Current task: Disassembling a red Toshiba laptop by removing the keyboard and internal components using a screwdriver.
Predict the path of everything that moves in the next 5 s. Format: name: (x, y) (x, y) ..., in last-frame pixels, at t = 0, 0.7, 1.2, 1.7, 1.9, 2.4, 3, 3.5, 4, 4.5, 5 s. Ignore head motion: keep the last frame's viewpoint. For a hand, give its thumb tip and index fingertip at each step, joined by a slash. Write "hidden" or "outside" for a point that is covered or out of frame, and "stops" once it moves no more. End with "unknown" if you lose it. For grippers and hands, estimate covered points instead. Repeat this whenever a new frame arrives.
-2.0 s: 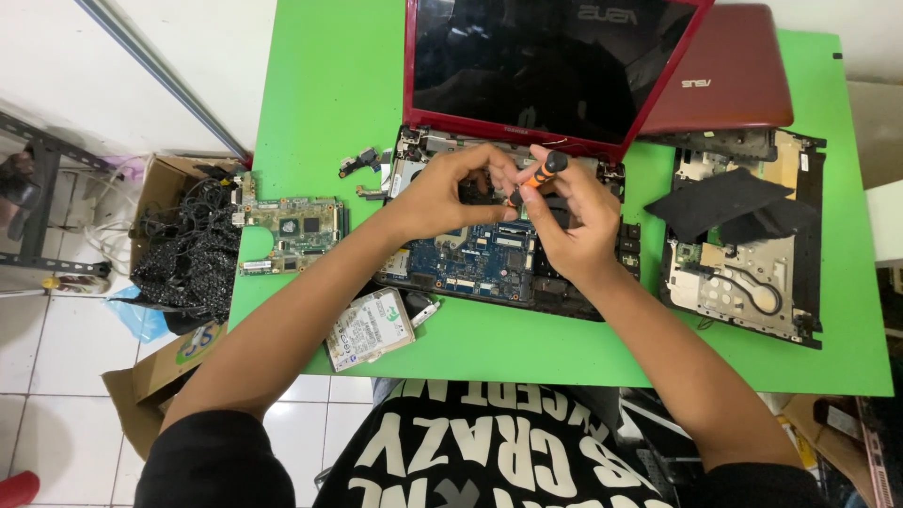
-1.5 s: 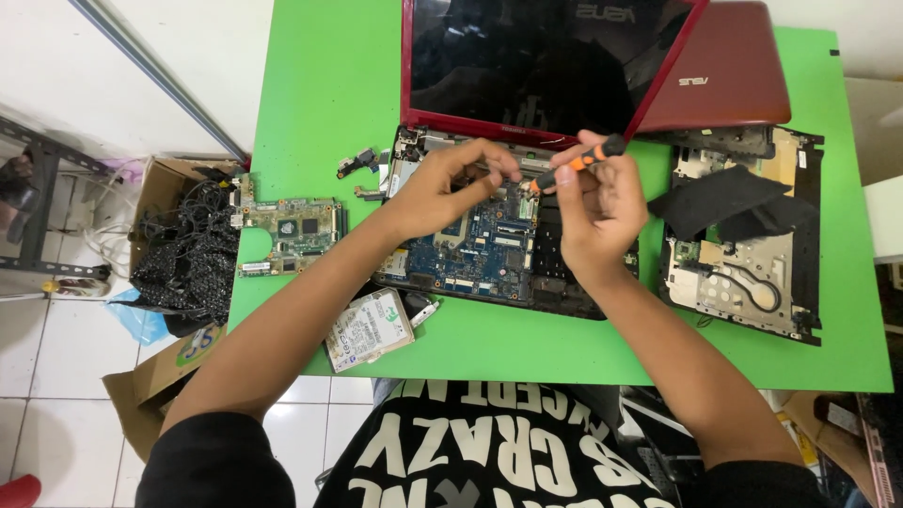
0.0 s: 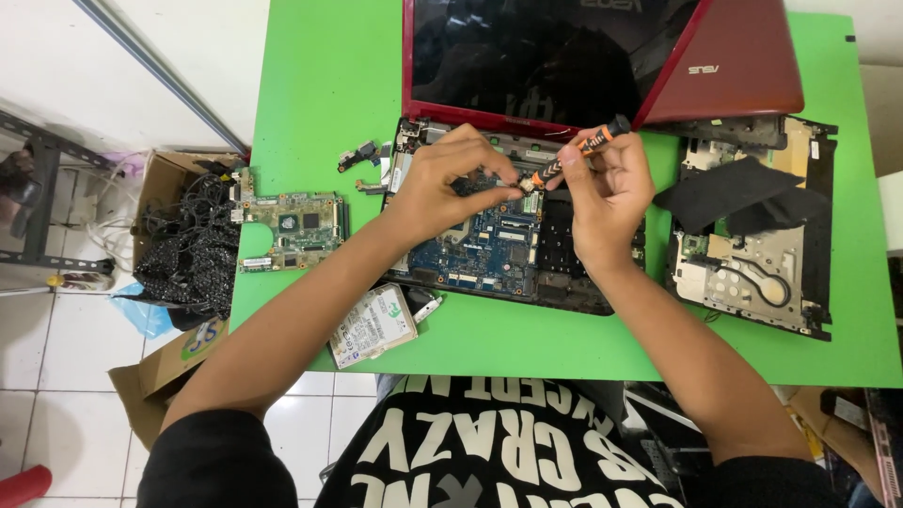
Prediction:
orange and black screwdriver: (570, 157) (574, 154) (574, 152) (573, 157) (574, 155) (574, 153) (572, 155) (573, 153) (577, 152) (574, 154) (599, 144)
left hand: (522, 188)/(521, 177) (522, 184)/(519, 173) (517, 184)/(516, 179) (512, 178)/(511, 177) (510, 176)/(508, 178) (514, 174)/(505, 178) (514, 174)/(512, 175) (508, 164)/(512, 156) (512, 175)/(512, 170) (513, 176)/(511, 170) (501, 164)/(503, 160)
right hand: (572, 148)/(582, 139) (579, 143)/(584, 134) (584, 138)/(588, 129) (572, 150)/(588, 140) (574, 147)/(587, 140) (576, 145)/(587, 141) (570, 148)/(581, 140) (580, 145)/(589, 140) (592, 141)/(591, 135) (584, 146)/(588, 140) (610, 133)/(616, 128)

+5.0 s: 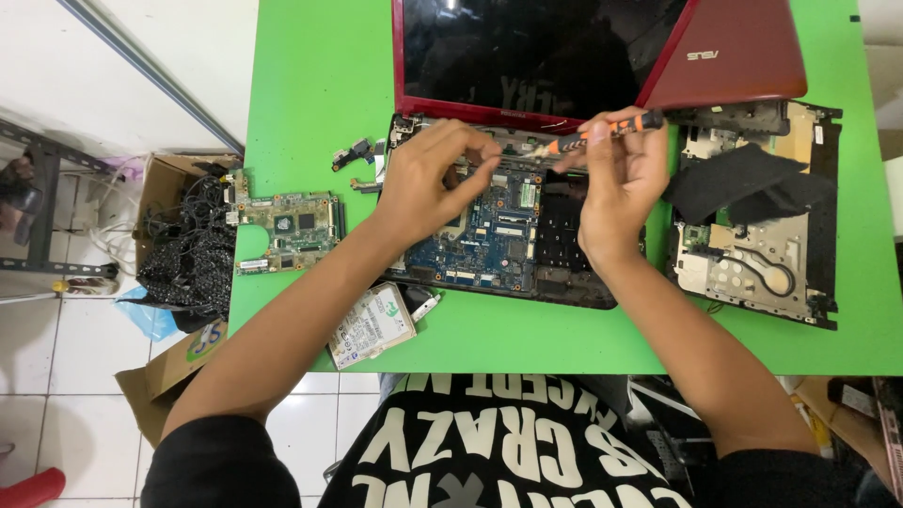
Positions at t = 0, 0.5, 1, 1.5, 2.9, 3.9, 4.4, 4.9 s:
orange and black screwdriver: (594, 135) (584, 140) (583, 138) (587, 139) (563, 139) (564, 129) (564, 129) (567, 139)
left hand: (495, 159)/(497, 155) (500, 186)/(510, 179) (505, 193)/(509, 185) (510, 186)/(512, 174) (521, 153)/(535, 151) (520, 152)/(533, 150) (531, 166)/(547, 148) (548, 179)/(551, 146)
right hand: (605, 124)/(612, 119) (589, 126)/(582, 120) (587, 131)/(581, 118) (591, 131)/(586, 120) (558, 134)/(558, 118) (563, 129)/(550, 118) (570, 129)/(560, 106) (554, 138)/(553, 120)

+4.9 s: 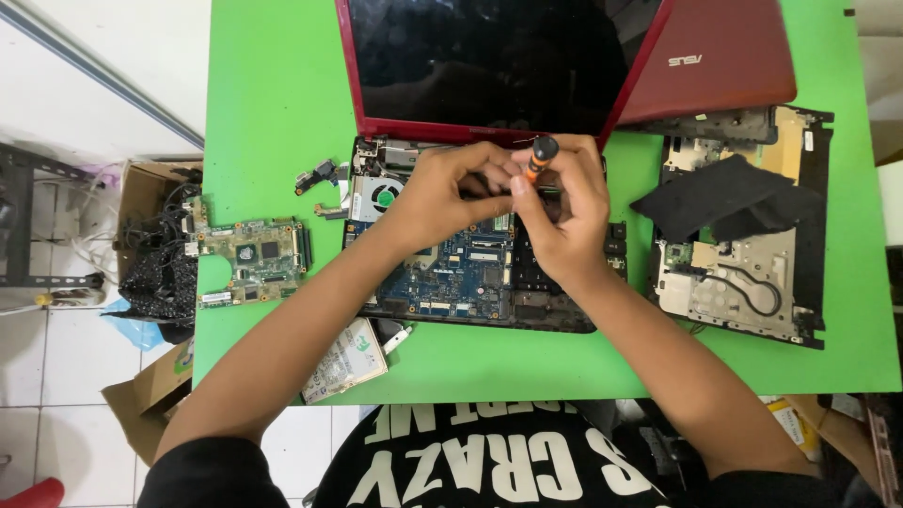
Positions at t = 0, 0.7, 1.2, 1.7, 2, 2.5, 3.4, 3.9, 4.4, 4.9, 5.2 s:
left hand: (518, 207)/(520, 173) (513, 193)/(524, 169) (511, 196)/(502, 177) (514, 203)/(519, 166) (515, 205)/(519, 172) (517, 204)/(518, 169) (516, 206)/(518, 166) (511, 197)/(522, 159) (518, 197)/(523, 160) (518, 193)/(529, 156) (517, 196)/(521, 157)
right hand: (518, 172)/(517, 152) (531, 169)/(537, 140) (537, 169)/(525, 137) (531, 163)/(544, 133) (516, 171)/(530, 147) (511, 175)/(525, 148) (509, 177)/(526, 169) (521, 174)/(539, 158) (527, 169)/(534, 160) (521, 171)/(537, 161) (528, 170)/(535, 158)

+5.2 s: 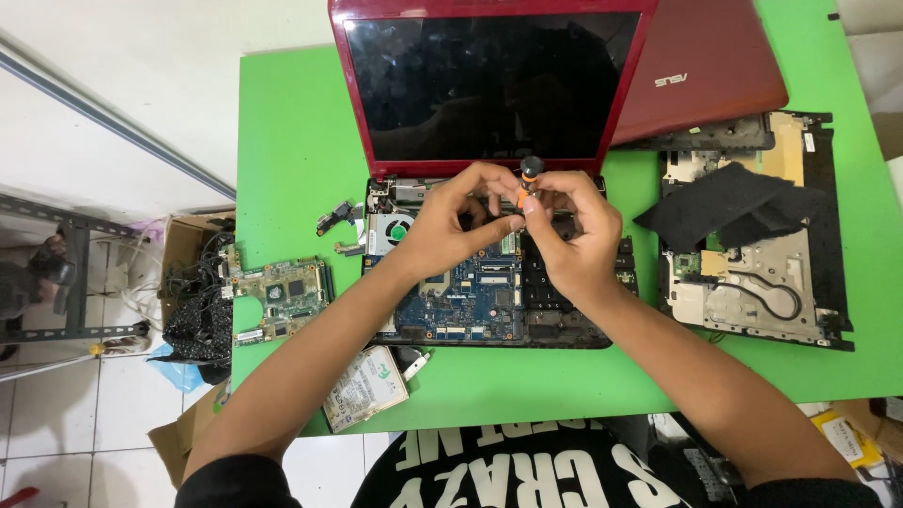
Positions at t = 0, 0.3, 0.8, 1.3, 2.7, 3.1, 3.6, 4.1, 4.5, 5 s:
orange and black screwdriver: (526, 189) (526, 187) (524, 188) (525, 190) (529, 190) (528, 193) (522, 194) (527, 193) (517, 205) (526, 193)
left hand: (519, 220)/(519, 184) (518, 215)/(522, 181) (520, 221)/(522, 182) (517, 220)/(523, 184) (520, 222)/(522, 187) (520, 228)/(517, 188) (517, 223)/(511, 187) (517, 224)/(519, 187) (517, 231)/(511, 203) (515, 225)/(512, 203)
right hand: (526, 196)/(532, 184) (528, 195)/(529, 183) (523, 198)/(531, 181) (522, 197)/(530, 186) (527, 199)/(537, 183) (521, 197)/(530, 187) (511, 204)/(521, 192) (519, 205)/(532, 190) (506, 210)/(521, 200) (520, 203)/(528, 191)

